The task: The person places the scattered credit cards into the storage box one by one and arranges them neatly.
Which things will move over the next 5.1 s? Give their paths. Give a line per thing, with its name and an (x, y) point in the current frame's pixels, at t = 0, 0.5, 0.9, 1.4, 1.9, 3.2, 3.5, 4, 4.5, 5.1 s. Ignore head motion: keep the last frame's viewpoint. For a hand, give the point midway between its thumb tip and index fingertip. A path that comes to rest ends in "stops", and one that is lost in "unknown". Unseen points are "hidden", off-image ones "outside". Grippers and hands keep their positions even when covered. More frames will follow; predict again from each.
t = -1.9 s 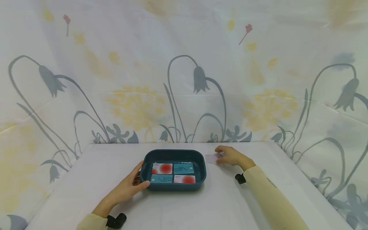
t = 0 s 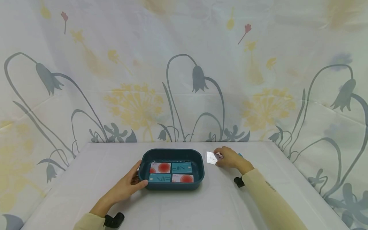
pale pink card: (214, 158) (213, 160) (212, 162) (212, 162) (211, 161) (197, 152) (186, 151) (175, 153) (165, 155) (160, 157)
right hand: (216, 158) (217, 157) (217, 158) (217, 158) (217, 157) (205, 148) (194, 147) (181, 148) (170, 151) (165, 151)

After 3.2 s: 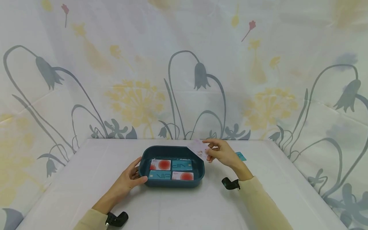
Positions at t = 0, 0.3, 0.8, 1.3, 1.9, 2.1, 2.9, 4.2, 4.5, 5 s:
pale pink card: (198, 150) (187, 149) (176, 150) (165, 152) (161, 154) (161, 155) (160, 161) (161, 164) stops
right hand: (205, 146) (194, 145) (182, 146) (171, 148) (166, 149) (165, 150) (165, 156) stops

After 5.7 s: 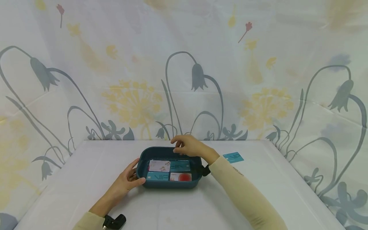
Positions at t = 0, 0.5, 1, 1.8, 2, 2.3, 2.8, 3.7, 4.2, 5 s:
right hand: (174, 147) (185, 146) (205, 144) (226, 149) (227, 150) (229, 151) (230, 152) (232, 156) (231, 158) (235, 160)

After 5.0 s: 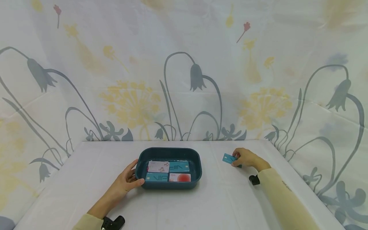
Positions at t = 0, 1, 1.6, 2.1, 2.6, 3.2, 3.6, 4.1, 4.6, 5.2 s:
teal VIP card: (231, 159) (230, 159) (228, 160) (225, 160) (222, 160) (221, 158) (217, 155) (211, 148) (202, 145) (191, 148)
right hand: (234, 160) (232, 158) (231, 157) (229, 157) (226, 157) (224, 155) (221, 153) (214, 145) (206, 142) (195, 145)

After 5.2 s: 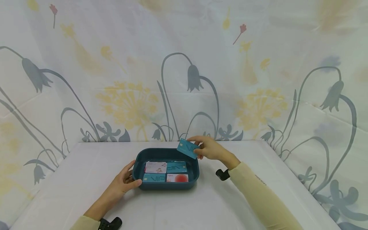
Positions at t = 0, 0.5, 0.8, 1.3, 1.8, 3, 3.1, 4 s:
teal VIP card: (188, 149) (182, 154) (181, 157) (179, 162) (177, 165) stops
right hand: (192, 146) (185, 151) (184, 154) (181, 158) stops

